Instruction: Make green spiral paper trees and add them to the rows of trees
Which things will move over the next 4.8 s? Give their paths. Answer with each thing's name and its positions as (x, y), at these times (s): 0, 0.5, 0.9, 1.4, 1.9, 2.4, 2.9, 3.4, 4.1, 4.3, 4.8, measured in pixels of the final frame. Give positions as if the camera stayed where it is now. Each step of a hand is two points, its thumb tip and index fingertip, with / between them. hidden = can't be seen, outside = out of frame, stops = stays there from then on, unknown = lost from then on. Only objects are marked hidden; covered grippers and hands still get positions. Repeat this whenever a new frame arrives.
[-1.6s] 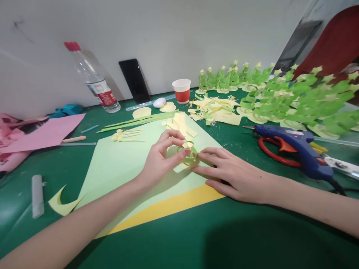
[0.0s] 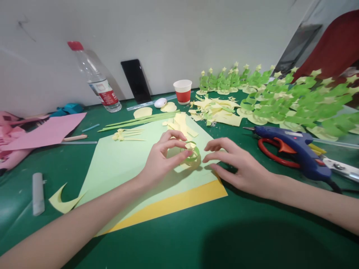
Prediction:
left hand: (192, 151)/(192, 154) (193, 151)/(195, 153) (166, 147)/(170, 153) (179, 184)/(186, 172) (183, 191)/(192, 173) (192, 197)/(200, 170) stops
right hand: (212, 163)/(201, 165) (193, 146)/(188, 150) (193, 146)/(189, 149) (193, 145)/(188, 149) (193, 146)/(190, 150) (194, 146)/(190, 150) (193, 146)/(190, 150) (193, 145)/(191, 149) (193, 145)/(191, 149) (193, 145)/(191, 148) (196, 147)/(189, 145)

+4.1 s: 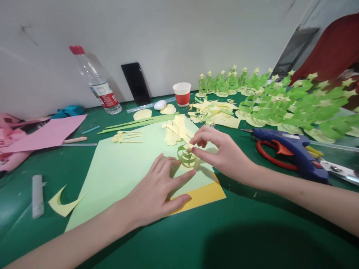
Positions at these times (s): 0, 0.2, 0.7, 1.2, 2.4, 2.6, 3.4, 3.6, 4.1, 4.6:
left hand: (191, 197)/(198, 173) (191, 197)/(198, 173) (190, 197)/(197, 173) (190, 196)/(197, 173) (187, 194)/(193, 174) (187, 193)/(193, 174) (182, 191)/(189, 177) (182, 192)/(189, 178) (181, 192)/(179, 188) (185, 192)/(189, 171)
right hand: (191, 147)/(190, 151) (192, 148)/(190, 151) (194, 150)/(188, 148) (206, 151)/(199, 157) (206, 157)/(195, 164) (207, 157)/(195, 164) (209, 156)/(197, 164) (208, 155)/(197, 163) (207, 151)/(200, 158) (182, 151)/(174, 143)

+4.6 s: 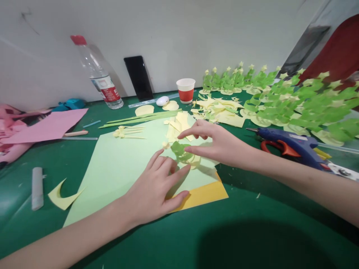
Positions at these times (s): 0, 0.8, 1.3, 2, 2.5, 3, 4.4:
green spiral paper tree with star: (182, 152) (192, 156) (193, 156) (190, 154) (191, 147) stops
left hand: (187, 190)/(190, 169) (187, 190)/(186, 174) (187, 190)/(192, 178) (187, 191)/(191, 176) (189, 189)/(185, 167) (189, 190)/(185, 168) (188, 189)/(189, 164)
right hand: (184, 148)/(177, 140) (189, 153)/(194, 152) (189, 154)/(197, 155) (191, 148)/(192, 148) (193, 141)/(194, 142) (192, 139)/(196, 141) (190, 142)/(190, 145)

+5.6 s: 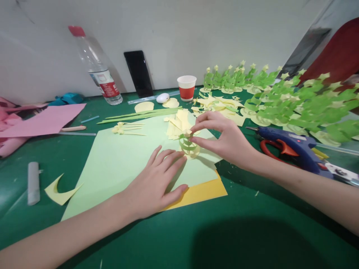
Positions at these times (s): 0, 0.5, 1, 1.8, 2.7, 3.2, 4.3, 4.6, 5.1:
green spiral paper tree with star: (190, 145) (189, 144) (189, 144) (190, 145) (185, 155) (185, 152) (180, 148) (180, 145) (178, 158)
left hand: (188, 185)/(189, 161) (187, 185)/(188, 160) (183, 182)/(179, 178) (180, 178)/(181, 178) unknown
right hand: (190, 138)/(188, 139) (194, 136)/(188, 132) (200, 134)/(192, 130) (191, 137)/(192, 140) (190, 135)/(195, 145) (192, 134)/(198, 143) (194, 140)/(204, 150) (201, 124)/(207, 139) (191, 137)/(197, 143)

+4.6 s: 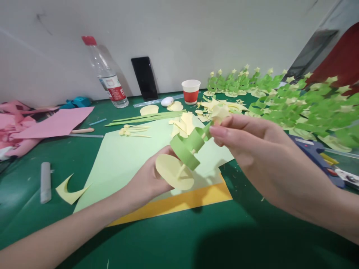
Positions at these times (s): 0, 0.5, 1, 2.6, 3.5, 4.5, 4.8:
green spiral paper tree with star: (188, 149) (185, 162) (186, 167) (198, 173) (194, 144) stops
left hand: (188, 176)/(189, 159) (190, 190)/(191, 196) (193, 201)/(203, 204) (191, 194)/(194, 195) (179, 160)/(181, 166) stops
right hand: (208, 129)/(214, 144) (198, 142)/(204, 148) (196, 146)/(203, 155) (206, 146)/(212, 156) (198, 143)/(195, 137) (196, 136)/(193, 132) (202, 131)/(188, 122)

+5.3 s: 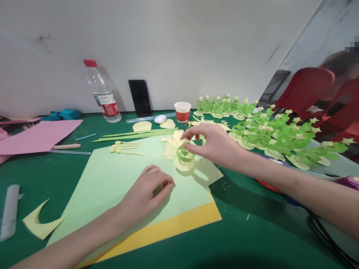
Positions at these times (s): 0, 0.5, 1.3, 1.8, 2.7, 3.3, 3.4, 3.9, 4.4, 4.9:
green spiral paper tree with star: (185, 155) (231, 94) (237, 108) (236, 108) hidden hidden hidden hidden hidden hidden
yellow paper stick with star: (126, 153) (126, 153) (126, 153) (126, 153) (126, 153) (126, 153) (127, 153) (185, 190) (184, 196) (184, 196)
long green paper strip: (139, 132) (139, 132) (139, 132) (139, 132) (139, 132) (139, 132) (139, 132) (139, 132) (149, 132) (145, 109)
left hand: (172, 184)/(173, 190) (171, 182)/(173, 190) (172, 186)/(174, 191) (171, 187)/(174, 191) (170, 184)/(175, 193) (170, 193)/(174, 200) (170, 193)/(175, 200) (145, 132)/(147, 140) (152, 131)/(152, 129) (149, 96)/(152, 99)
right hand: (186, 142)/(182, 142) (239, 72)/(239, 79) (235, 101)/(236, 101) (233, 100)/(236, 103) (216, 72)/(221, 79) (131, 156)/(135, 152) (133, 152)/(138, 150) (198, 185)/(196, 193) (206, 180)/(202, 183) (200, 136)/(196, 140)

